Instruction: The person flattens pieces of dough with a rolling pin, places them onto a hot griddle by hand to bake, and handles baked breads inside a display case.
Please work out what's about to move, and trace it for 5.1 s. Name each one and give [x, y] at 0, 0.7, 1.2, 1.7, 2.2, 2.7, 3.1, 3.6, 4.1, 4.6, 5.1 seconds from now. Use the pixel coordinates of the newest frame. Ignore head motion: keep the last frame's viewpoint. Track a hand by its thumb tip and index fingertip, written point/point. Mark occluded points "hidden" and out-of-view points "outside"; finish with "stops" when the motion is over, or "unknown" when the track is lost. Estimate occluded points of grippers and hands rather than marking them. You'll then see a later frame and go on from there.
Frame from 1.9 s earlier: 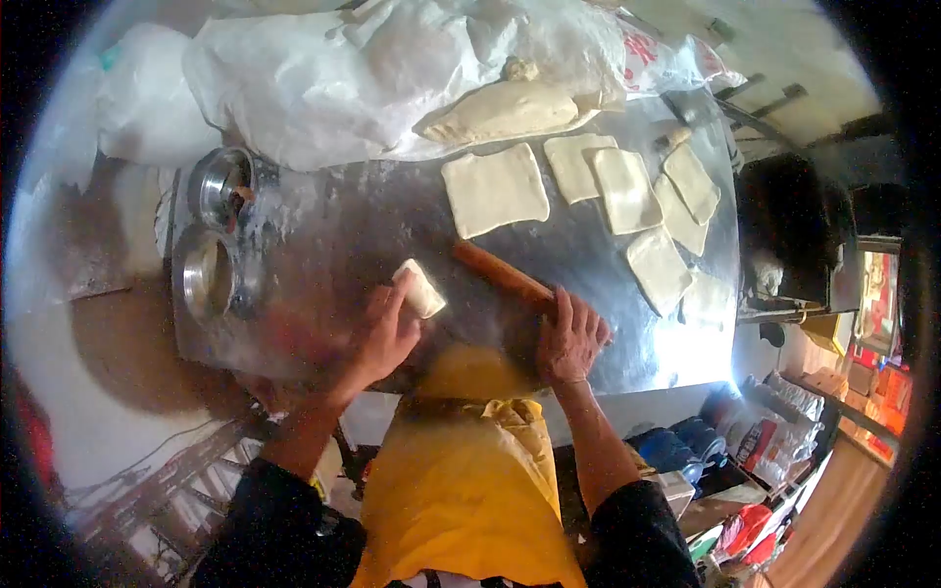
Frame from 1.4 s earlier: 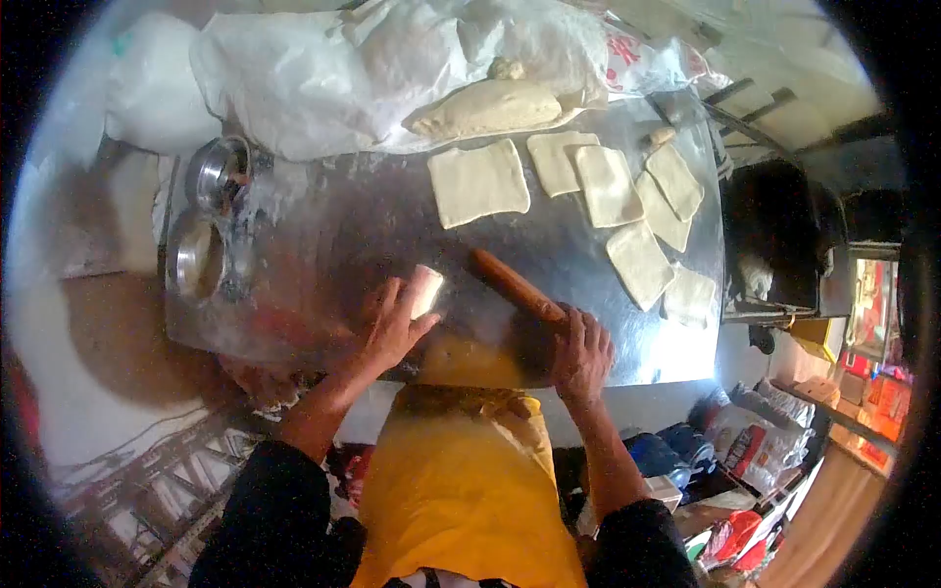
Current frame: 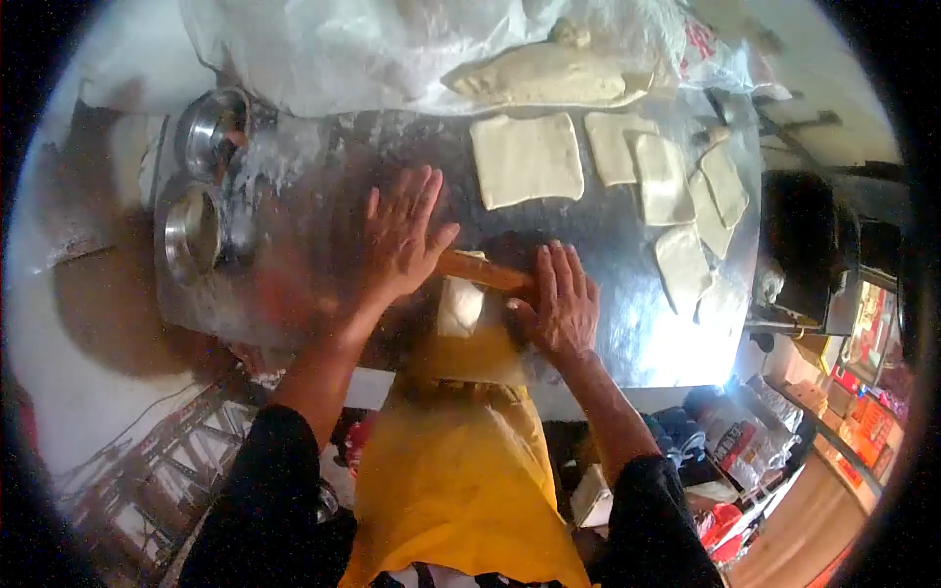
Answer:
wooden rolling pin: [478, 270] [480, 311] [494, 226] [497, 197] [497, 197] [493, 190] [595, 281] [596, 281] [594, 273] [474, 294] [475, 270]
small dough piece: [462, 294] [462, 294] [462, 294] [469, 281] [477, 283] [476, 300] [482, 296] [490, 292] [497, 288] [466, 283] [466, 283]
left hand: [450, 228]/[438, 173] [461, 273]/[445, 211] [444, 354]/[441, 339] [451, 294]/[445, 277] [458, 287]/[460, 279] [464, 296]/[471, 280] [525, 301]/[530, 247] [528, 298]/[537, 244] [522, 295]/[513, 235] [444, 243]/[429, 194] [460, 212]/[441, 158]
right hand: [515, 307]/[545, 256] [522, 338]/[523, 306] [530, 311]/[552, 272] [476, 311]/[500, 293] [476, 296]/[503, 285] [530, 259]/[541, 219] [613, 330]/[637, 309] [617, 329]/[638, 308] [618, 325]/[639, 296] [516, 307]/[537, 260] [520, 257]/[558, 209]

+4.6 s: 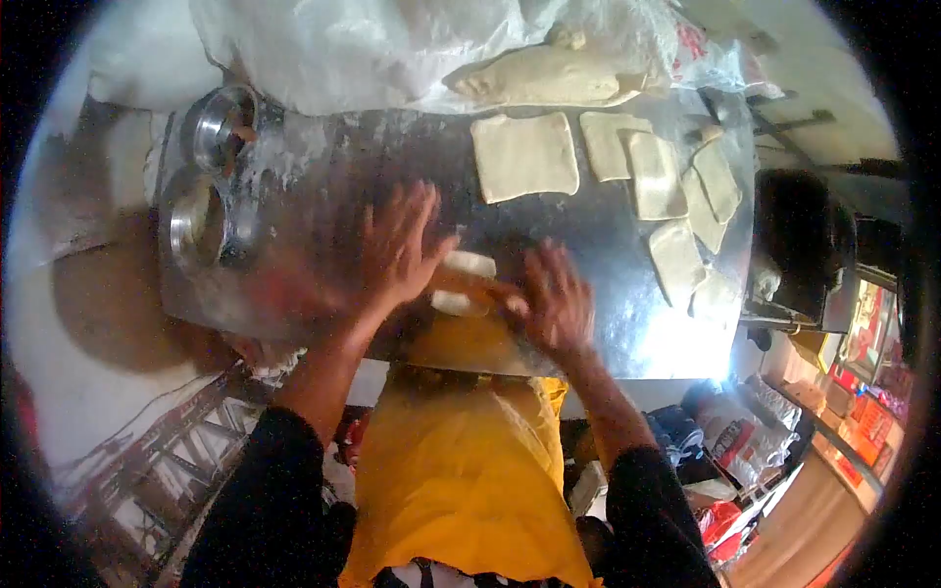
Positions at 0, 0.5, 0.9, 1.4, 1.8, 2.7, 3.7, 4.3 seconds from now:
wooden rolling pin: [473, 285] [474, 262] [482, 250] [485, 332] [502, 361] [495, 269] [489, 357] [465, 353]
small dough piece: [465, 282] [465, 282] [465, 282] [466, 273] [485, 283] [485, 278] [484, 282] [421, 257]
left hand: [444, 236]/[430, 190] [460, 207]/[442, 155] [469, 193]/[459, 138] [453, 256]/[449, 234] [495, 325]/[508, 298] [466, 220]/[458, 166] [459, 256]/[454, 238] [331, 288]/[324, 275]
right hand: [513, 298]/[533, 253] [517, 249]/[553, 204] [527, 227]/[563, 187] [529, 347]/[527, 318] [526, 383]/[532, 352] [532, 255]/[569, 209] [538, 364]/[536, 341] [518, 373]/[518, 346]

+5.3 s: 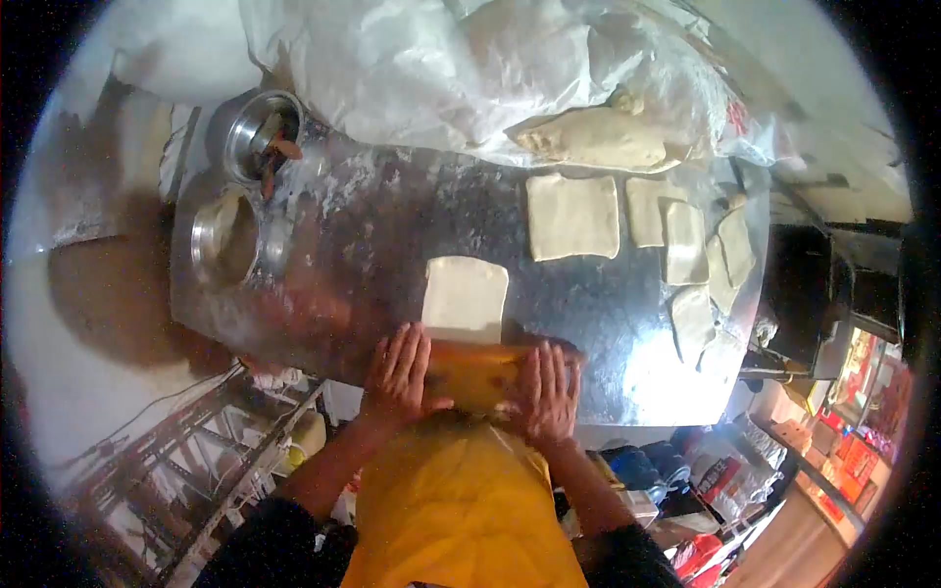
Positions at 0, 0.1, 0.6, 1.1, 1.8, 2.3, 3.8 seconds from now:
wooden rolling pin: [482, 357] [481, 304] [477, 359] [556, 357] [573, 360] [512, 313] [666, 396]
left hand: [454, 381]/[426, 319] [464, 276]/[442, 214] [452, 391]/[428, 342] [428, 318]/[421, 280] [368, 289]/[371, 274] [541, 257]/[536, 198] [705, 318]/[698, 310]
right hand: [504, 383]/[539, 337] [516, 296]/[546, 246] [512, 388]/[532, 350] [584, 407]/[595, 387] [595, 402]/[610, 380] [518, 341]/[547, 310] [677, 421]/[685, 396]

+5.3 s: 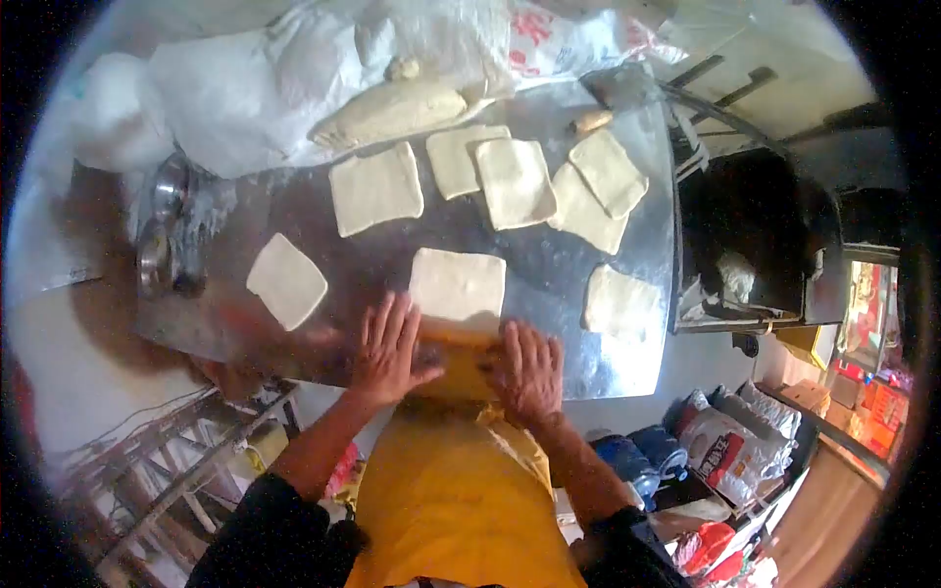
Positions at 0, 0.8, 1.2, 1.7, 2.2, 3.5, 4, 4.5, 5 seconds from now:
wooden rolling pin: [463, 338] [475, 394] [439, 341] [420, 366] [568, 389] [597, 398] [562, 352] [562, 370] [596, 390]
square dough sheet: [457, 291] [428, 319] [417, 323] stops
square dough sheet: [622, 304] [622, 304] [622, 304] [622, 304] [622, 304] [558, 328] [542, 319] stops
left hand: [440, 367]/[413, 305] [381, 329]/[376, 319] [407, 297]/[391, 259] [416, 376]/[393, 318] [555, 315]/[547, 289] [542, 347]/[535, 311] [540, 351]/[504, 309] [542, 390]/[525, 350] [512, 306]/[505, 292]
right hand: [490, 368]/[513, 324] [527, 409]/[528, 389] [480, 371]/[492, 333] [462, 399]/[466, 355] [607, 412]/[609, 387] [634, 411]/[628, 384] [582, 370]/[601, 317] [590, 378]/[599, 348] [629, 396]/[631, 380]

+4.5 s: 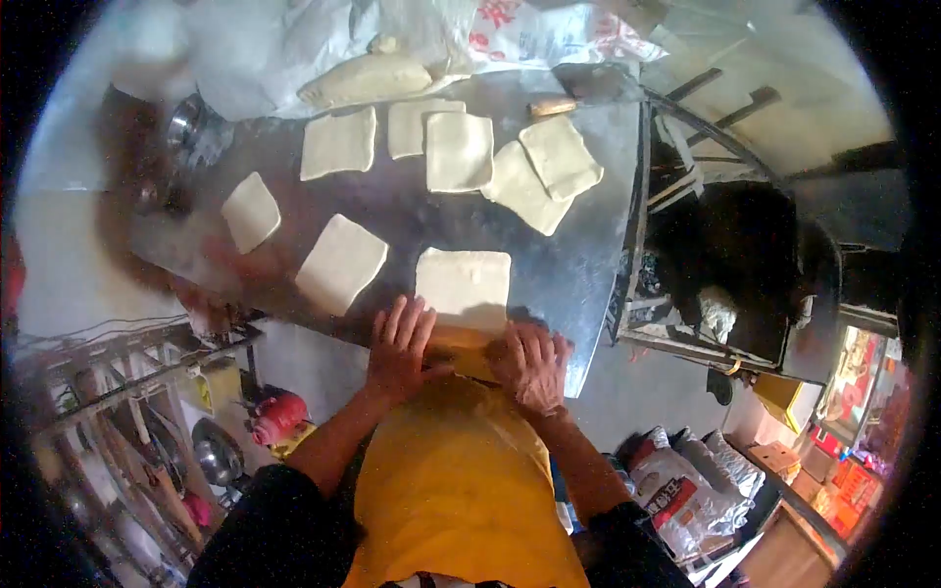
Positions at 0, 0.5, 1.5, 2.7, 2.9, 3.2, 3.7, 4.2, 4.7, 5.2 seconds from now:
wooden rolling pin: [468, 340] [509, 375] [483, 307] [556, 353] [552, 342] [541, 316] [525, 324] [503, 369] [503, 284] [509, 336]
square dough sheet: [463, 290] [463, 292] [465, 290] [418, 280] [308, 185] [299, 174] stops
square dough sheet: [459, 151] [459, 151] [459, 151] [459, 151] [459, 151] [459, 151] [472, 164] [488, 274] stops
left hand: [446, 357]/[432, 309] [433, 266]/[427, 252] [456, 267]/[448, 227] [378, 254]/[376, 247] [244, 198]/[241, 189] [418, 145]/[425, 131] [474, 144]/[473, 139] [397, 250]/[397, 232] [493, 264]/[484, 204] [450, 254]/[438, 229]
right hand: [499, 357]/[511, 325] [546, 391]/[549, 373] [517, 337]/[530, 300] [560, 405]/[577, 385] [557, 396]/[574, 374] [561, 370]/[575, 348] [549, 381]/[562, 354] [538, 407]/[548, 383] [523, 307]/[562, 277] [548, 390]/[559, 365]

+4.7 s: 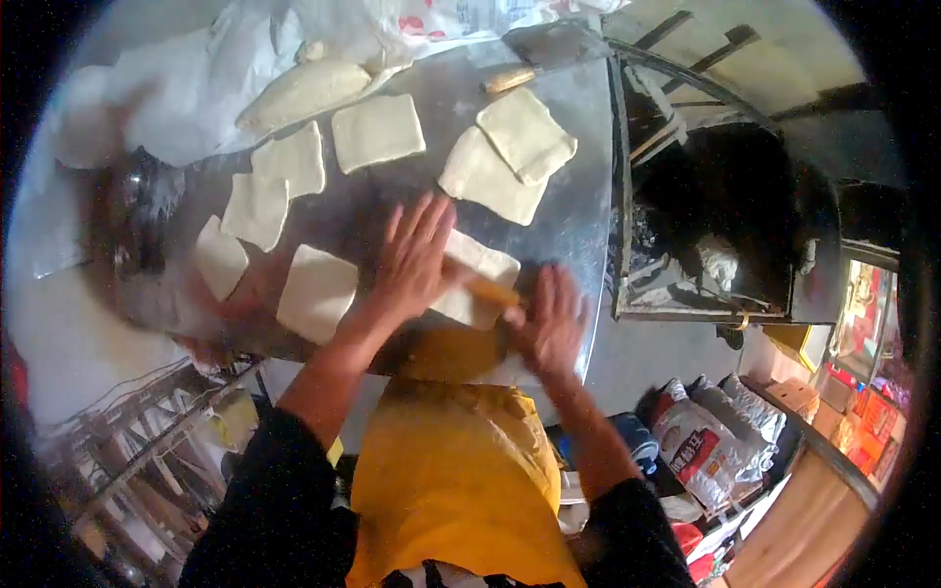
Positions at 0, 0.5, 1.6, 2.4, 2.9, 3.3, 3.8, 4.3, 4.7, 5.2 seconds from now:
wooden rolling pin: [485, 290] [502, 339] [529, 304] [510, 357] [497, 251] [468, 325] [520, 376] [510, 383] [530, 325] [530, 336]
square dough sheet: [473, 276] [465, 272] [355, 204] stops
square dough sheet: [525, 135] [525, 135] [531, 137] [471, 276] [471, 276] [471, 276] [471, 278] [466, 292] [410, 263] [410, 263]
square dough sheet: [491, 179] [491, 179] [491, 179] [491, 179] [491, 179] [491, 179] [491, 179] [491, 179] [498, 175] [542, 201]
left hand: [470, 271]/[449, 208] [424, 264]/[407, 240] [504, 111]/[486, 101] [400, 287]/[395, 268] [484, 222]/[463, 158] [440, 362]/[424, 313] [436, 243]/[427, 224] [421, 271]/[420, 258] [446, 168]/[435, 146] [534, 197]/[531, 184]
right hand: [510, 309]/[548, 268] [550, 387]/[558, 361] [565, 358]/[571, 327] [556, 393]/[563, 367] [524, 257]/[559, 213] [512, 355]/[517, 315] [554, 409]/[563, 387] [555, 414]/[563, 389] [576, 369]/[580, 348] [567, 381]/[577, 352]

